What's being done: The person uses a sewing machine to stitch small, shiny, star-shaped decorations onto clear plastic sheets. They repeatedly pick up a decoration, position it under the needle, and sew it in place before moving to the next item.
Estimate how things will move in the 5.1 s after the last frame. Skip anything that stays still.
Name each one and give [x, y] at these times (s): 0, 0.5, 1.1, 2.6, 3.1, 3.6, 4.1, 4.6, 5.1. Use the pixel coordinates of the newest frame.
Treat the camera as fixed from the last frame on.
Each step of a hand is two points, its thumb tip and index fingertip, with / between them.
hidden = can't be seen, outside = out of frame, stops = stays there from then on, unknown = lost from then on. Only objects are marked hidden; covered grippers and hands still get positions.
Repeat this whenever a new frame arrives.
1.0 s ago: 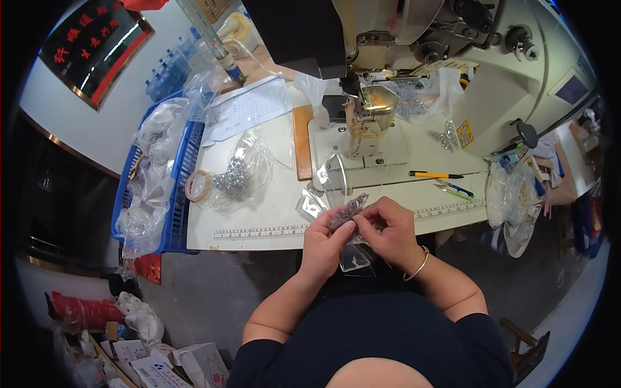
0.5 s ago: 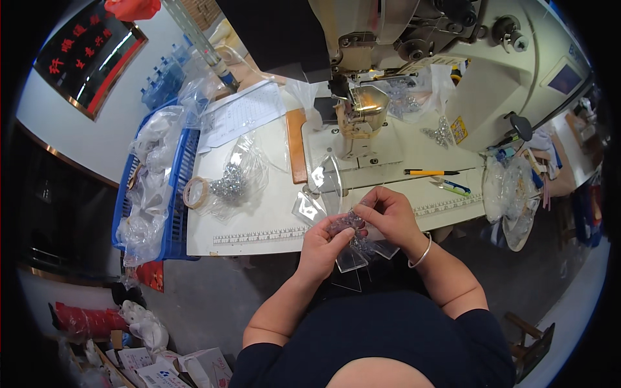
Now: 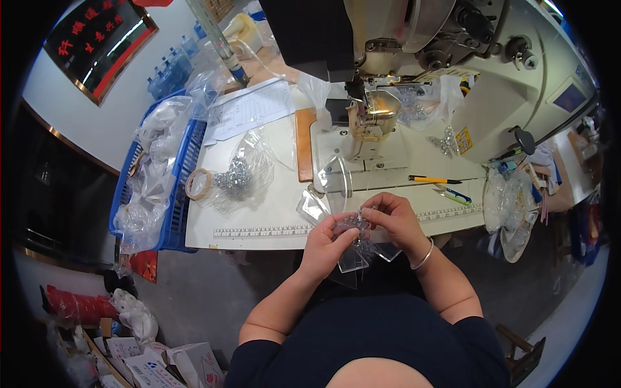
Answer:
clear plastic bow with shiny rhinestone decoration: [357, 231] [356, 232] [355, 228] [351, 236] [349, 237] [350, 231] [360, 241] [358, 248] [357, 249]
left hand: [356, 231]/[357, 216] [355, 230]/[352, 216] [353, 227]/[351, 212] [351, 241]/[355, 217] [336, 220]/[354, 216] [343, 232]/[343, 201] [352, 256]/[353, 220] [352, 254]/[358, 229] [350, 256]/[357, 232]
right hand: [365, 214]/[364, 210] [366, 214]/[366, 213] [371, 208]/[369, 198] [367, 235]/[370, 229] [365, 225]/[369, 220] [376, 254]/[380, 242] [383, 215]/[378, 219] [369, 239]/[370, 236] [370, 241]/[370, 235]

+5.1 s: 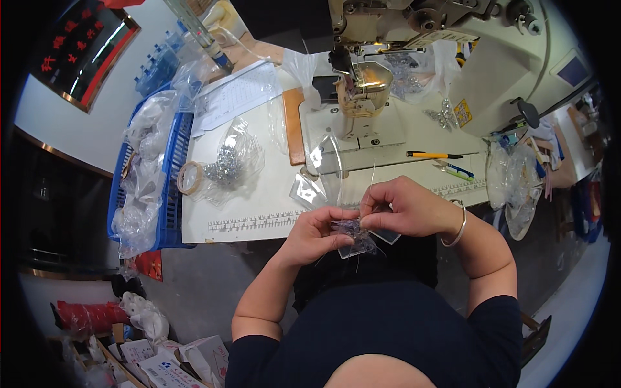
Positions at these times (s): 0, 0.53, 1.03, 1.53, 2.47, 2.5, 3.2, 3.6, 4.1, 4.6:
clear plastic bow with shiny rhinestone decoration: [356, 234] [359, 234] [358, 235] [357, 235] [353, 228] [352, 228] [350, 216] [350, 213] [355, 215] [355, 212]
left hand: [350, 241]/[356, 215] [352, 242]/[358, 216] [352, 242]/[357, 217] [351, 243]/[357, 217] [351, 232]/[356, 203] [353, 231]/[356, 201] [348, 221]/[339, 194] [345, 217]/[344, 213] [356, 216]/[352, 214] [357, 213]/[355, 204]
right hand: [369, 224]/[369, 218] [372, 224]/[373, 222] [370, 225]/[371, 220] [370, 226]/[371, 220] [365, 224]/[370, 218] [364, 225]/[369, 218] [363, 207]/[361, 178] [365, 198]/[392, 149] [356, 218]/[359, 197] [367, 205]/[373, 199]

